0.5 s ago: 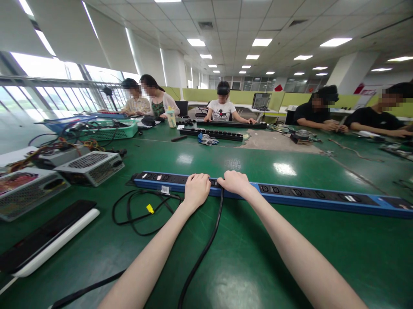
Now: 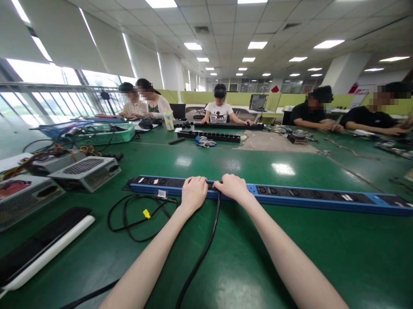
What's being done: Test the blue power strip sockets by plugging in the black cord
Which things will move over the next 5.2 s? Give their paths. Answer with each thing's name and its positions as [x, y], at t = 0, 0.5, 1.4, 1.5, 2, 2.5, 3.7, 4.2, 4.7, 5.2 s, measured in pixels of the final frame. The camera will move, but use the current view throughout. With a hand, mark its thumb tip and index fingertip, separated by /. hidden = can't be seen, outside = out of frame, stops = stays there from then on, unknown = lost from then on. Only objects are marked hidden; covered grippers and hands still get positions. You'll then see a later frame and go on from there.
black power cord with plug: hidden [211, 239] [250, 242] [249, 242] [248, 243] [248, 244] [247, 243] [244, 246] [245, 245] [247, 244]
left hand: [205, 183]/[208, 182] [206, 183]/[209, 183] [208, 183]/[211, 182] [208, 183]/[211, 182] [208, 183]/[211, 182] [208, 183]/[211, 182] [207, 183]/[211, 181] [246, 187]/[246, 185] stops

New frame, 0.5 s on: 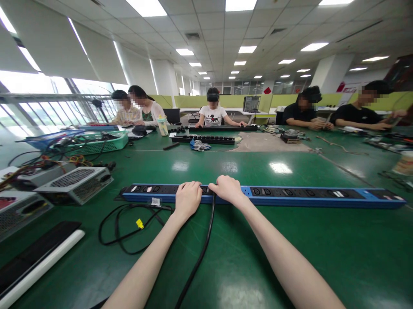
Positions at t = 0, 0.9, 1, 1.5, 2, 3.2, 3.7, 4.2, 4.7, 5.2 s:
black power cord with plug: [206, 245] [245, 246] [244, 246] [244, 247] [244, 247] [242, 246] [240, 250] [241, 249] [242, 247] [245, 243]
left hand: [200, 187]/[203, 187] [202, 187]/[205, 186] [202, 187]/[205, 186] [202, 188]/[205, 186] [202, 187]/[205, 186] [201, 187]/[205, 185] [240, 189]/[240, 187] stops
right hand: [212, 183]/[219, 187] [249, 182]/[255, 191] [248, 184]/[253, 192] [246, 187]/[252, 191] [246, 187]/[252, 191] [247, 186]/[251, 191] [246, 187]/[251, 190] [247, 186]/[250, 191] [246, 186]/[250, 191] [253, 176]/[257, 185]

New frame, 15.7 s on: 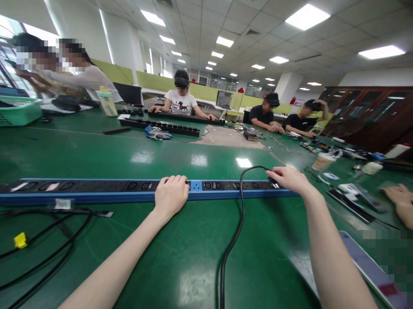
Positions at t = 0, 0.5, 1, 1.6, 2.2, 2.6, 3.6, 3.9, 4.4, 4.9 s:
black power cord with plug: [241, 223] [230, 226] stops
right hand: [267, 172]/[275, 180] [266, 175]/[270, 178] [286, 167]/[283, 166] [272, 184]/[274, 183] [267, 184]/[270, 184] [265, 185]/[269, 185] [266, 184]/[270, 185] [265, 185]/[271, 185] [265, 187]/[271, 188] [264, 183]/[271, 186]

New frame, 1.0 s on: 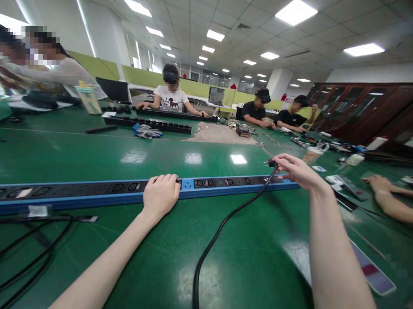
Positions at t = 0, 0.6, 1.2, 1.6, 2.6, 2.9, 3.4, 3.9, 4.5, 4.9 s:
black power cord with plug: [223, 223] [225, 223] [224, 223] [224, 224] [222, 224] [222, 224] [222, 225] [224, 224] [254, 225] [259, 225]
right hand: [276, 161]/[273, 161] [263, 179]/[266, 178] [259, 179]/[262, 178] [257, 180]/[261, 180] [257, 179]/[262, 179] [257, 180]/[262, 180] [257, 181]/[263, 182] [256, 178]/[263, 180] [285, 173]/[293, 178] [281, 175]/[287, 176]

